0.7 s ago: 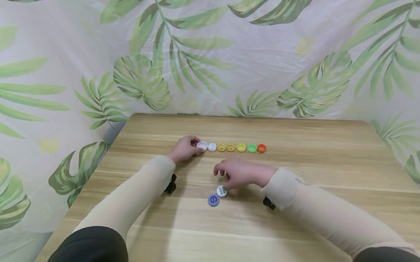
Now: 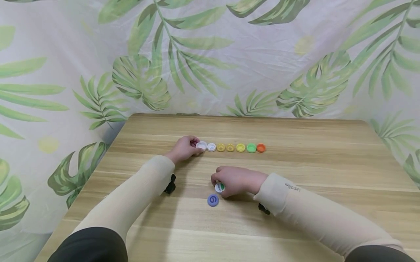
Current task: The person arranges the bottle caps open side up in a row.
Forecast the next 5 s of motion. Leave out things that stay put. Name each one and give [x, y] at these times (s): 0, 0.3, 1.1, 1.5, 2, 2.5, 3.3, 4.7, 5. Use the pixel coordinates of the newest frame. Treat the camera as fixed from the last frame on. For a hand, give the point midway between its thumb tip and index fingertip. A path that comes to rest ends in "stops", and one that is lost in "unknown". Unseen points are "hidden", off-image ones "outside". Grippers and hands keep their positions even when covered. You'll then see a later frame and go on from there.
white bottle cap with green logo: [220, 187] [220, 185] [237, 151] [245, 144] [261, 141] [269, 146] stops
blue bottle cap: [213, 200] [213, 200] [213, 200] [213, 200] [213, 200] [213, 200] [213, 200] [212, 196] [216, 188]
right hand: [212, 190] [212, 187] [227, 152] [236, 146] [252, 141] [260, 146] [259, 143] [204, 196] [207, 189]

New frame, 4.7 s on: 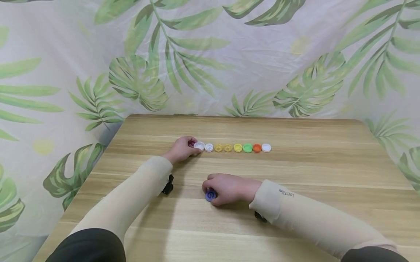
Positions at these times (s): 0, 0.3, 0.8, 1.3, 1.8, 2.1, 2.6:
blue bottle cap: [210, 196] [214, 188] [226, 159] [243, 141] [266, 134] [274, 136] [278, 146]
right hand: [202, 196] [205, 189] [216, 161] [233, 143] [255, 134] [264, 135] [267, 146]

